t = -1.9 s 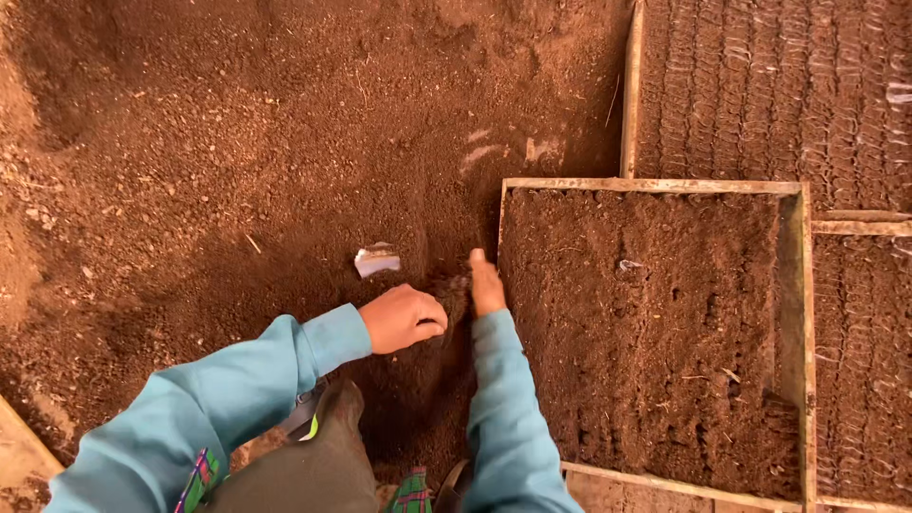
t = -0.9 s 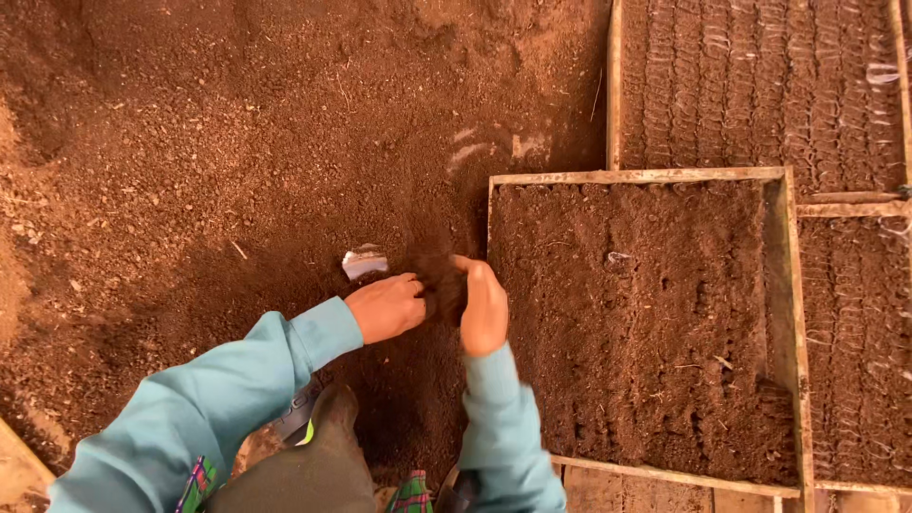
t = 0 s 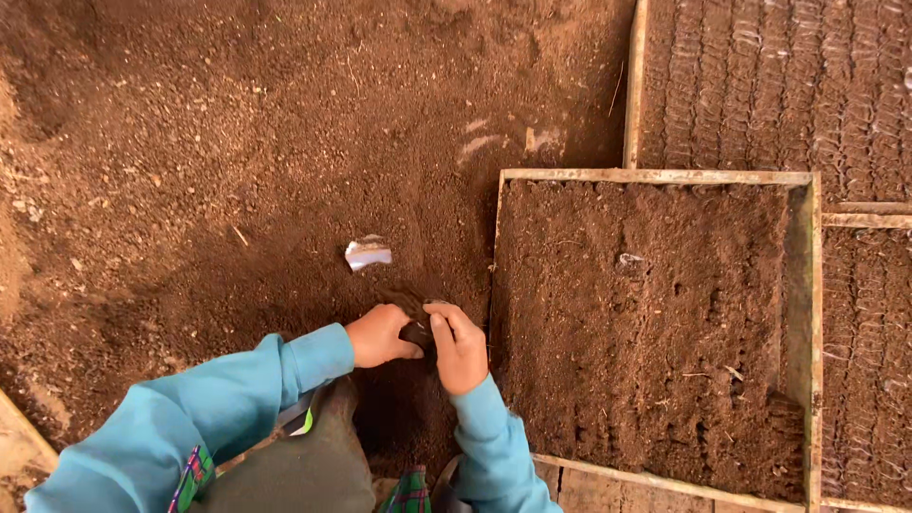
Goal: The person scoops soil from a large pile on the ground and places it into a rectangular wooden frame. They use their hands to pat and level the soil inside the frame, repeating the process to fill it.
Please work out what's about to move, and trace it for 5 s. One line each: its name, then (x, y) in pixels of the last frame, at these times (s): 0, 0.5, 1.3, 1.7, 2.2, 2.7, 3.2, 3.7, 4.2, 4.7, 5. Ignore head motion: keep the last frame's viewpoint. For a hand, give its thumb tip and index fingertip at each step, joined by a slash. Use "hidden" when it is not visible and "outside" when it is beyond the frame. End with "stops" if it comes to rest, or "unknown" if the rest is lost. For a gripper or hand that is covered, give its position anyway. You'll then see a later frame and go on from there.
small plastic seedling bag: (418, 333) (715, 370) hidden hidden hidden hidden hidden hidden hidden hidden hidden
small plastic seedling bag: hidden hidden hidden (419, 308) (423, 310) (434, 307) (432, 304) (425, 328) (412, 335) (445, 336) (840, 347)
left hand: (436, 339)/(407, 342) (381, 267)/(383, 260) (384, 261)/(355, 255) (409, 304)/(406, 305) (433, 312)/(439, 316) (446, 319)/(448, 323) (430, 315)/(432, 313) (430, 331)/(428, 326) (422, 355)/(418, 317) (440, 340)/(469, 278) (356, 262)/(363, 245)
right hand: (441, 312)/(428, 301) (720, 374)/(715, 343) (777, 401)/(767, 397) (495, 255)/(519, 201) (451, 210)/(429, 232) (454, 266)/(452, 242) (451, 223)/(445, 239) (440, 332)/(445, 283) (441, 295)/(464, 284) (449, 349)/(455, 320) (816, 357)/(811, 343)

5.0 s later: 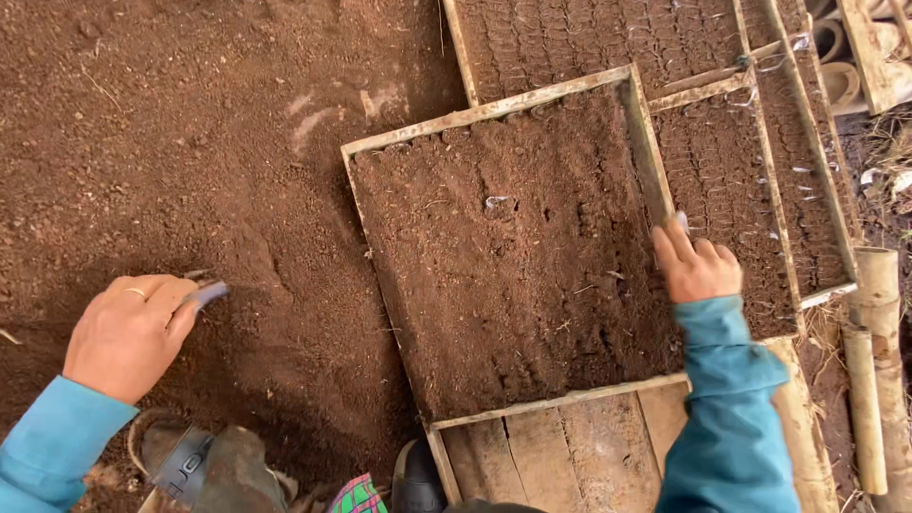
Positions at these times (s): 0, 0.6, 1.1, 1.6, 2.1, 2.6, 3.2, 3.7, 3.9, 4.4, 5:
small plastic seedling bag: hidden hidden (301, 322) (307, 325) (309, 323) (303, 345) (286, 359) (284, 357) (359, 348) (663, 237) hidden
left hand: (191, 307)/(192, 285) (213, 292)/(199, 288) (301, 319)/(309, 319) (300, 340)/(310, 329) (302, 343)/(301, 339) (307, 350)/(306, 345) (287, 377)/(295, 341) (288, 370)/(295, 309) (305, 361)/(322, 292) (201, 297)/(199, 296) (177, 300)/(182, 289)
right hand: (665, 239)/(658, 228) (662, 267)/(659, 278) (251, 210)/(270, 214) (299, 238)/(312, 245) (320, 250)/(341, 236) (324, 346)/(307, 295) (278, 366)/(287, 367) (285, 372)/(287, 316) (376, 353)/(356, 323) (663, 264)/(643, 252) (584, 217)/(586, 214)

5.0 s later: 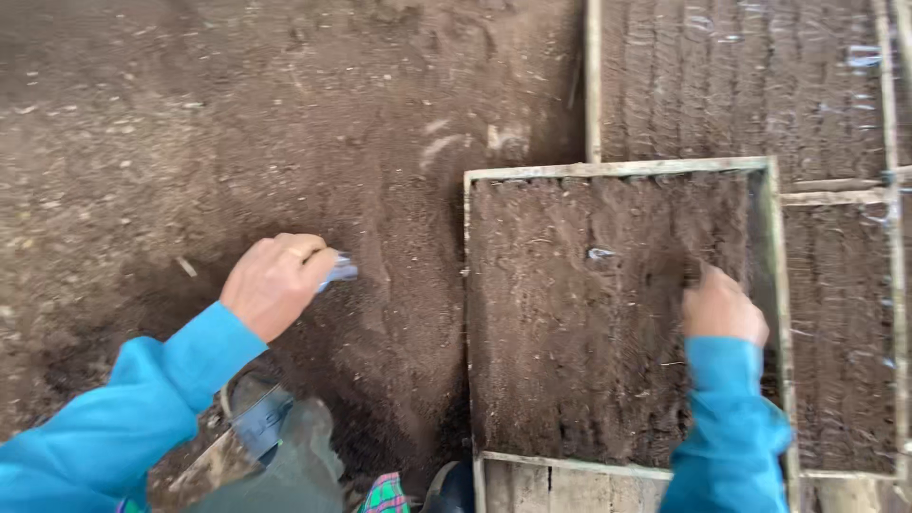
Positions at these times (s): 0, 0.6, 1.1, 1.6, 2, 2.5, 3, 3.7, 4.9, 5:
small plastic seedling bag: hidden (401, 316) (406, 325) (399, 325) (389, 343) (379, 347) (463, 360) (746, 323) hidden hidden
left hand: (315, 266)/(324, 259) (409, 320)/(410, 321) (403, 336)/(407, 333) (396, 340)/(398, 332) (399, 353)/(398, 348) (388, 364)/(382, 327) (383, 339)/(401, 296) (322, 272)/(312, 272) (399, 324)/(401, 320) (394, 328)/(397, 320)
right hand: (693, 287)/(693, 285) (417, 211)/(421, 212) (406, 249)/(414, 249) (430, 254)/(429, 259) (408, 351)/(414, 303) (400, 302)/(399, 298) (464, 367)/(462, 337) (754, 328)/(741, 324) (417, 236)/(444, 225) (409, 252)/(414, 248)

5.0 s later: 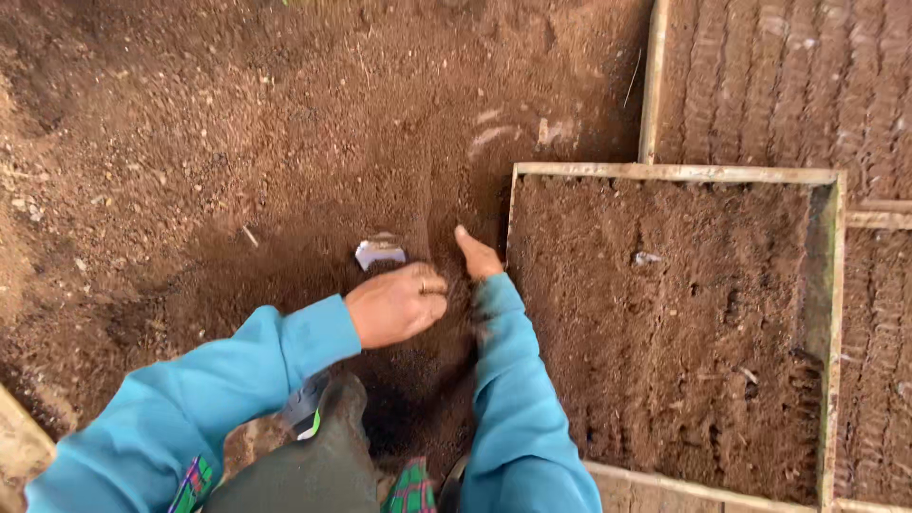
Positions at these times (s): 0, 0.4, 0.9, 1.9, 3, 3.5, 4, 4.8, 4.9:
small plastic seedling bag: (446, 296) (448, 298) (422, 327) (837, 314) hidden hidden hidden hidden hidden
small plastic seedling bag: hidden hidden hidden hidden (440, 319) (449, 305) (437, 294) (420, 338) (418, 339)
left hand: (443, 314)/(445, 307) (441, 312)/(442, 308) (434, 348)/(430, 307) (373, 251)/(375, 247) (447, 310)/(445, 319) (439, 325)/(442, 318) (435, 306)/(431, 306) (423, 344)/(411, 349) (424, 343)/(408, 341)
right hand: (455, 241)/(459, 238) (499, 282)/(483, 263) (416, 339)/(422, 338) (835, 351)/(808, 329) (436, 227)/(440, 232) (466, 222)/(491, 216) (491, 266)/(472, 257) (443, 314)/(431, 305) (439, 341)/(430, 320)

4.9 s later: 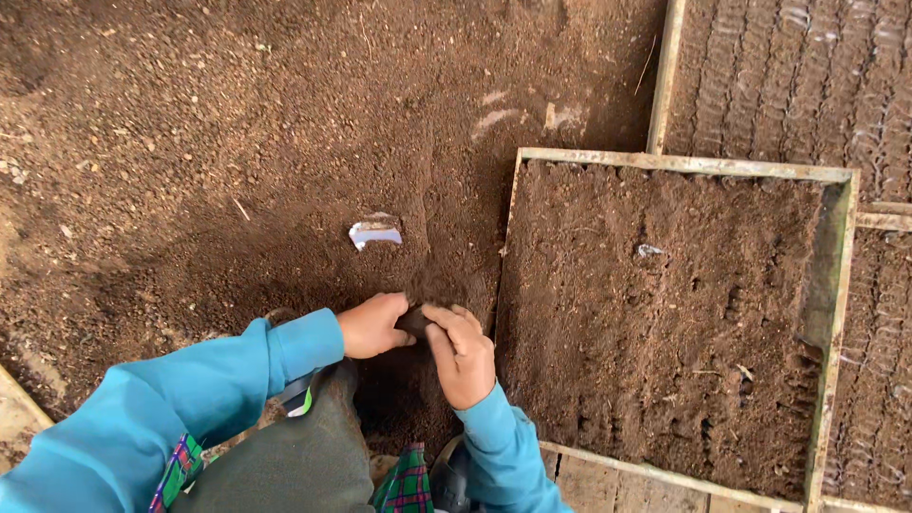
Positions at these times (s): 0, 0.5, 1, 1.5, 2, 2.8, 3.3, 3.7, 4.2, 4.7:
small plastic seedling bag: (415, 322) (842, 297) (810, 301) hidden hidden hidden hidden hidden hidden hidden
small plastic seedling bag: hidden hidden hidden hidden (443, 299) (436, 296) (438, 287) (433, 282) (424, 331) (422, 317)
left hand: (420, 327)/(404, 324) (377, 247)/(387, 226) (372, 242)/(379, 231) (355, 226)/(349, 227) (448, 303)/(452, 307) (431, 312)/(426, 314) (434, 312)/(442, 304) (429, 306)/(432, 302) (428, 353)/(427, 327) (426, 333)/(425, 324)
right hand: (436, 325)/(427, 304) (827, 312)/(840, 289) (813, 335)/(816, 300) (774, 308)/(779, 304) (448, 186)/(461, 202) (451, 215)/(456, 226) (466, 224)/(457, 213) (439, 271)/(451, 230) (408, 345)/(452, 288) (449, 291)/(434, 279)

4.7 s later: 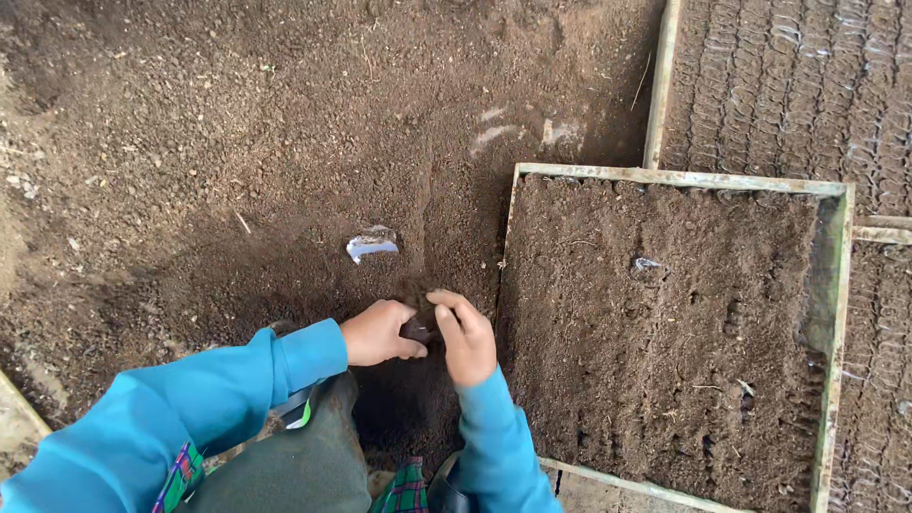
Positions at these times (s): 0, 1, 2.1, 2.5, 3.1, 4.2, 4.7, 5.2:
small plastic seedling bag: (420, 328) (809, 316) hidden hidden hidden hidden hidden hidden
small plastic seedling bag: hidden hidden (394, 302) (411, 312) (387, 288) (435, 305) (402, 295) (375, 302)
left hand: (424, 343)/(423, 335) (374, 247)/(378, 241) (388, 284)/(386, 286) (401, 316)/(406, 300) (372, 276)/(371, 284) (421, 301)/(418, 300) (388, 294)/(392, 292) (361, 292)/(374, 292)
right hand: (447, 302)/(432, 290) (820, 327)/(815, 317) (450, 213)/(445, 218) (424, 316)/(408, 335) (469, 393)/(490, 378) (461, 282)/(475, 274) (473, 245)/(482, 240) (485, 198)/(504, 202)

